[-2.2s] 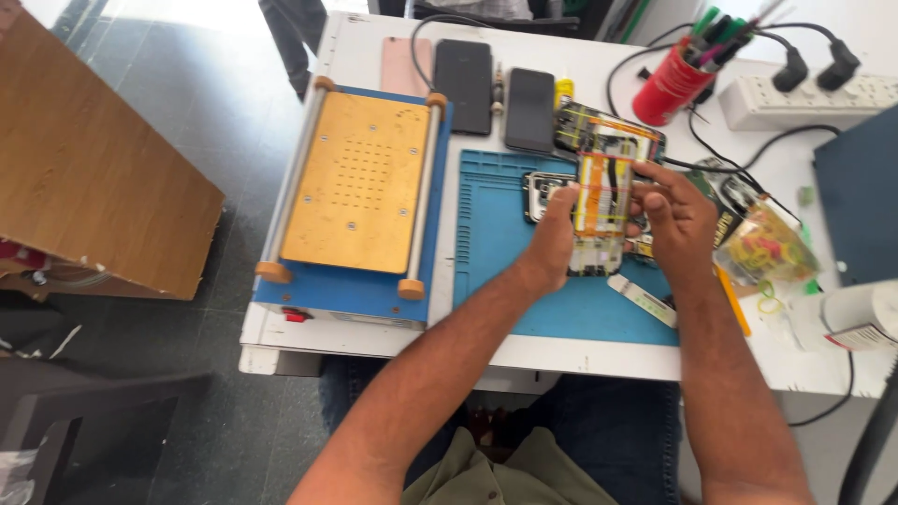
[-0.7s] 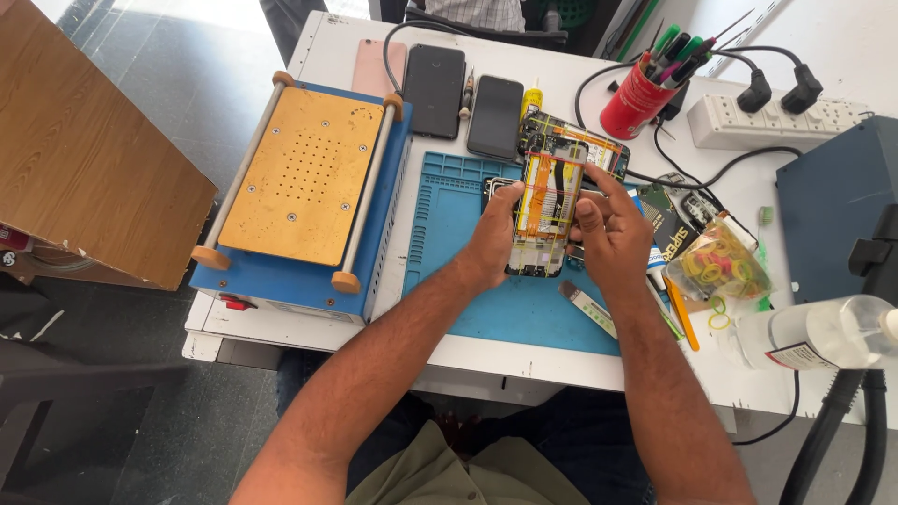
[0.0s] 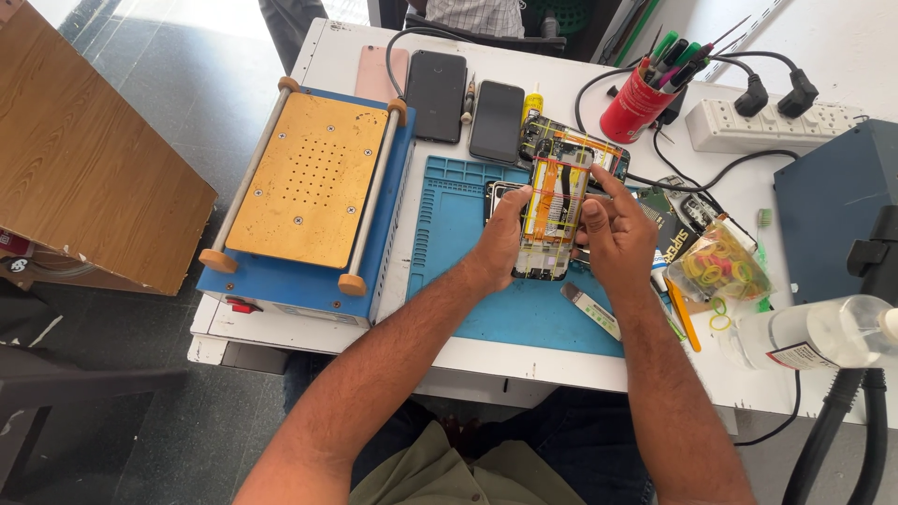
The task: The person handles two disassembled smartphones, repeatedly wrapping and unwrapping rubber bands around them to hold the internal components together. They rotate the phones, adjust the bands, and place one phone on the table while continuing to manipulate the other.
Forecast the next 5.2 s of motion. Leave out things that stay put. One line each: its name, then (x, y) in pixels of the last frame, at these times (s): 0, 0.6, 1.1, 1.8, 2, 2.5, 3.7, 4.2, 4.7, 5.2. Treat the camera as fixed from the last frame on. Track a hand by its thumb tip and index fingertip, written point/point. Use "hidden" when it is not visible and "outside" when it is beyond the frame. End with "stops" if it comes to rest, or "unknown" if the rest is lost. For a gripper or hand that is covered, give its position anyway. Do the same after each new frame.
disassembled smartphone wrapped in rubber bands: (553, 210) (553, 211) (519, 185) (522, 186) (519, 182) (526, 185) (524, 179) (505, 177) (517, 181) (524, 181)
left hand: (527, 189)/(575, 202) (528, 183)/(573, 197) (481, 161)/(541, 165) (478, 160)/(541, 162) (486, 165)/(541, 169) (499, 176)/(544, 173) (514, 185)/(517, 142) (485, 170)/(508, 145) (502, 173)/(521, 148) (515, 187)/(520, 151)
right hand: (588, 202)/(596, 169) (585, 204)/(595, 171) (539, 234)/(570, 166) (543, 237)/(560, 180) (524, 249)/(560, 167) (535, 247)/(565, 171) (529, 245)/(533, 242) (531, 253)/(534, 249) (525, 241)/(530, 236) (529, 246)/(537, 246)

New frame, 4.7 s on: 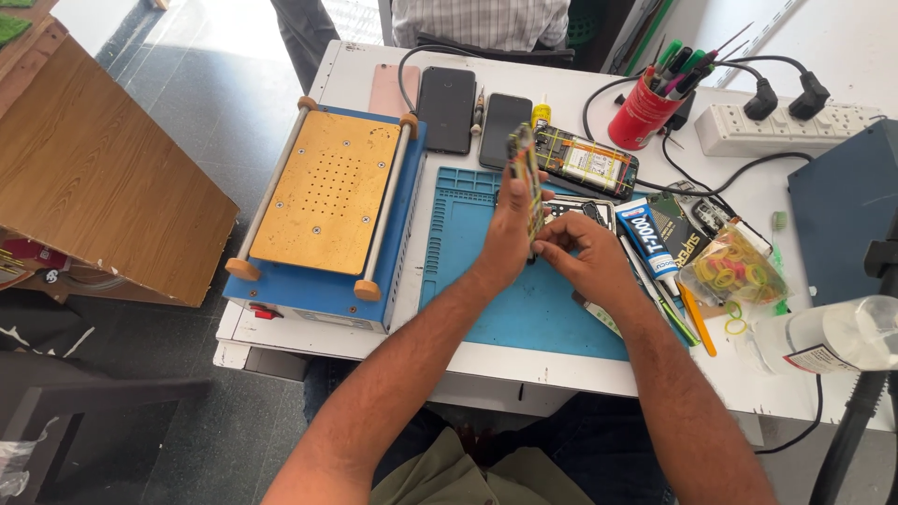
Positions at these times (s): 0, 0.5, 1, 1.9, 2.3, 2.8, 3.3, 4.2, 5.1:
disassembled smartphone wrapped in rubber bands: (528, 189) (535, 189) (515, 191) (518, 193) (512, 190) (513, 192) (518, 195) (522, 198) (564, 249)
left hand: (512, 183)/(530, 158) (525, 196)/(530, 161) (502, 188)/(521, 162) (504, 189)/(520, 161) (489, 180)/(525, 168) (490, 178)/(529, 176) (497, 179)/(537, 181) (500, 181)/(538, 183) (546, 195)/(599, 232)
right hand: (536, 248)/(542, 243) (541, 253)/(549, 252) (546, 253)/(549, 254) (553, 245)/(555, 250) (549, 247)/(550, 249) (547, 236)/(550, 232) (545, 241)/(546, 237) (539, 245)/(543, 240) (644, 204)/(620, 188)

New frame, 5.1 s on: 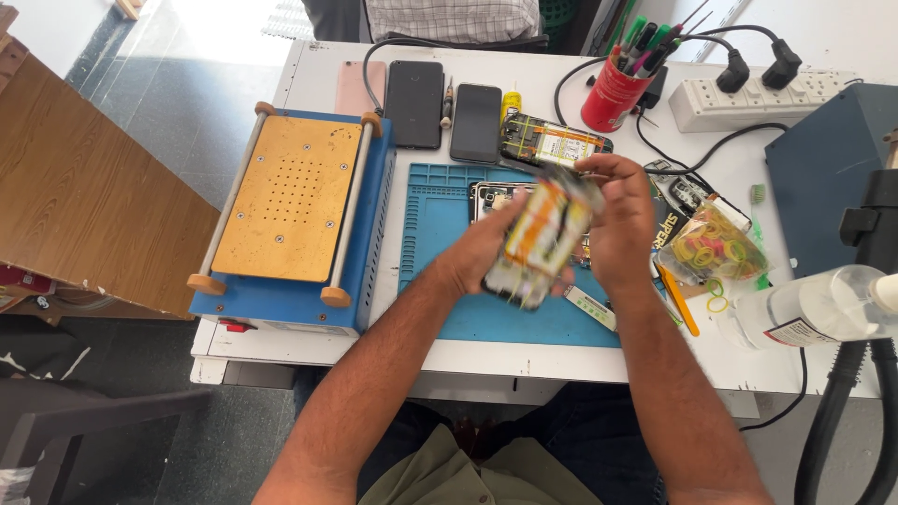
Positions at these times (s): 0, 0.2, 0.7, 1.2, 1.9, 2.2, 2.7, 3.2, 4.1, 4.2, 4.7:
disassembled smartphone wrapped in rubber bands: (542, 237) (552, 266) (551, 269) (544, 229) (539, 212) (538, 214) (541, 217) (539, 214) (548, 253) stops
left hand: (520, 183)/(576, 217) (541, 214)/(587, 260) (541, 217)/(585, 265) (531, 198)/(572, 213) (562, 234)/(551, 175) (565, 241)/(554, 175) (565, 233)/(554, 183) (559, 244)/(551, 180) (532, 209)/(579, 234) (536, 215)/(582, 243) (539, 217)/(586, 246)
right hand: (617, 186)/(593, 171) (672, 178)/(609, 199) (659, 189)/(610, 209) (596, 185)/(600, 187) (580, 195)/(585, 190) (576, 200)/(579, 193) (581, 199)/(588, 195) (585, 195)/(590, 194) (618, 192)/(590, 194) (627, 191)/(595, 202) (634, 192)/(605, 209)

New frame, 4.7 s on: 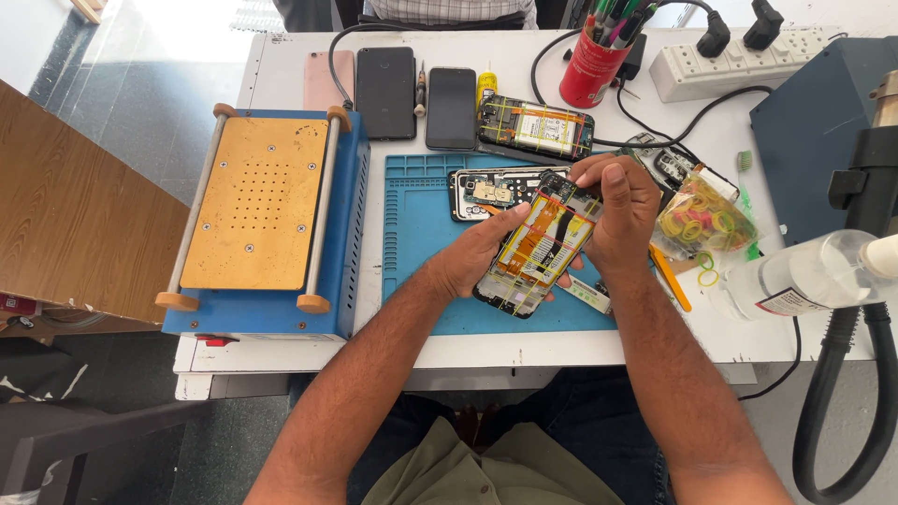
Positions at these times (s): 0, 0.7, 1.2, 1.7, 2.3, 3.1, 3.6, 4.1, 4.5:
disassembled smartphone wrapped in rubber bands: (537, 244) (531, 232) (529, 227) (530, 229) (528, 231) (475, 176) (518, 143) (544, 141) (532, 173)
left hand: (522, 201)/(573, 227) (513, 190)/(562, 216) (540, 221)/(550, 214) (542, 230)/(551, 215) (532, 222)/(550, 215) (424, 152)/(487, 136) (443, 154)/(496, 144) (506, 183)/(514, 163) (501, 175)/(500, 138)
right hand: (617, 169)/(589, 188) (574, 174)/(562, 164) (540, 198)/(543, 157) (543, 201)/(542, 158) (548, 190)/(542, 160) (533, 183)/(533, 149) (589, 154)/(604, 129) (573, 166)/(614, 104) (554, 174)/(581, 113)

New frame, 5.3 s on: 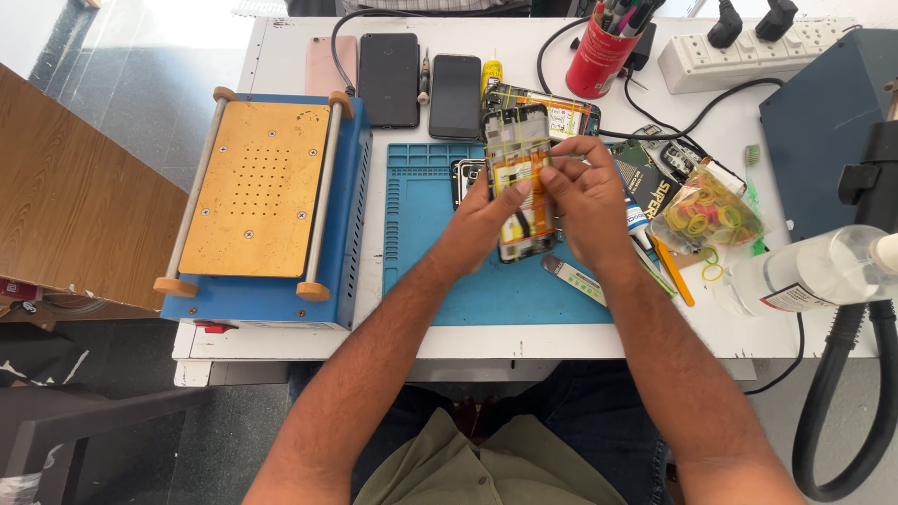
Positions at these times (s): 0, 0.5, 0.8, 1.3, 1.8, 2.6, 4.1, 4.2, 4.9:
disassembled smartphone wrapped in rubber bands: (521, 182) (530, 209) (526, 211) (526, 221) (524, 201) (515, 206) (515, 205) (517, 206) (515, 197)
left hand: (521, 179)/(529, 152) (527, 211)/(547, 180) (524, 207)/(544, 185) (533, 213)/(537, 185) (516, 182)/(553, 186) (484, 158)/(555, 167) (483, 155)/(551, 168) (483, 154)/(551, 171) (502, 181)/(536, 160)
right hand: (545, 168)/(555, 148) (534, 184)/(541, 174) (534, 184)/(540, 175) (544, 178)/(552, 182) (552, 165)/(562, 164) (572, 163)/(574, 129) (565, 161)/(565, 137) (566, 160)/(567, 139) (539, 172)/(550, 161)

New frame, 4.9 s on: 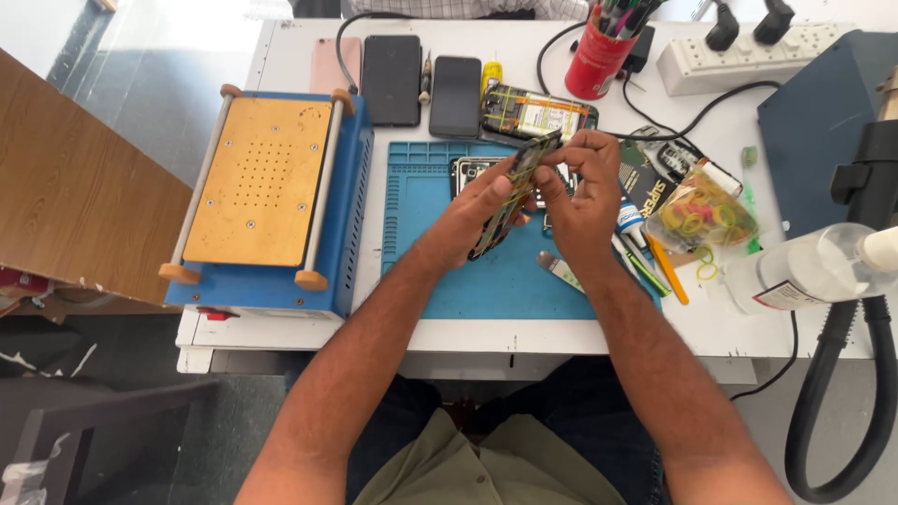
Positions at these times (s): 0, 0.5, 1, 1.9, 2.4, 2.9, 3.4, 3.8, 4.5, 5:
disassembled smartphone wrapped in rubber bands: (514, 195) (523, 198) (513, 203) (454, 151) (464, 154) (462, 154) (463, 157) (457, 156) (453, 156) (442, 152)
left hand: (500, 179)/(536, 160) (536, 214)/(551, 159) (521, 194)/(549, 171) (410, 132)/(472, 113) (431, 153)/(481, 123) (430, 156)/(475, 126) (428, 154)/(478, 129) (423, 154)/(476, 129) (406, 140)/(477, 127) (394, 137)/(463, 120)
right hand: (537, 170)/(548, 160) (562, 163)/(574, 165) (567, 162)/(576, 158) (508, 210)/(509, 203) (500, 210)/(502, 204) (497, 206)/(499, 205) (498, 208)/(502, 213) (500, 217)/(503, 217) (515, 201)/(518, 202) (510, 205)/(514, 197)

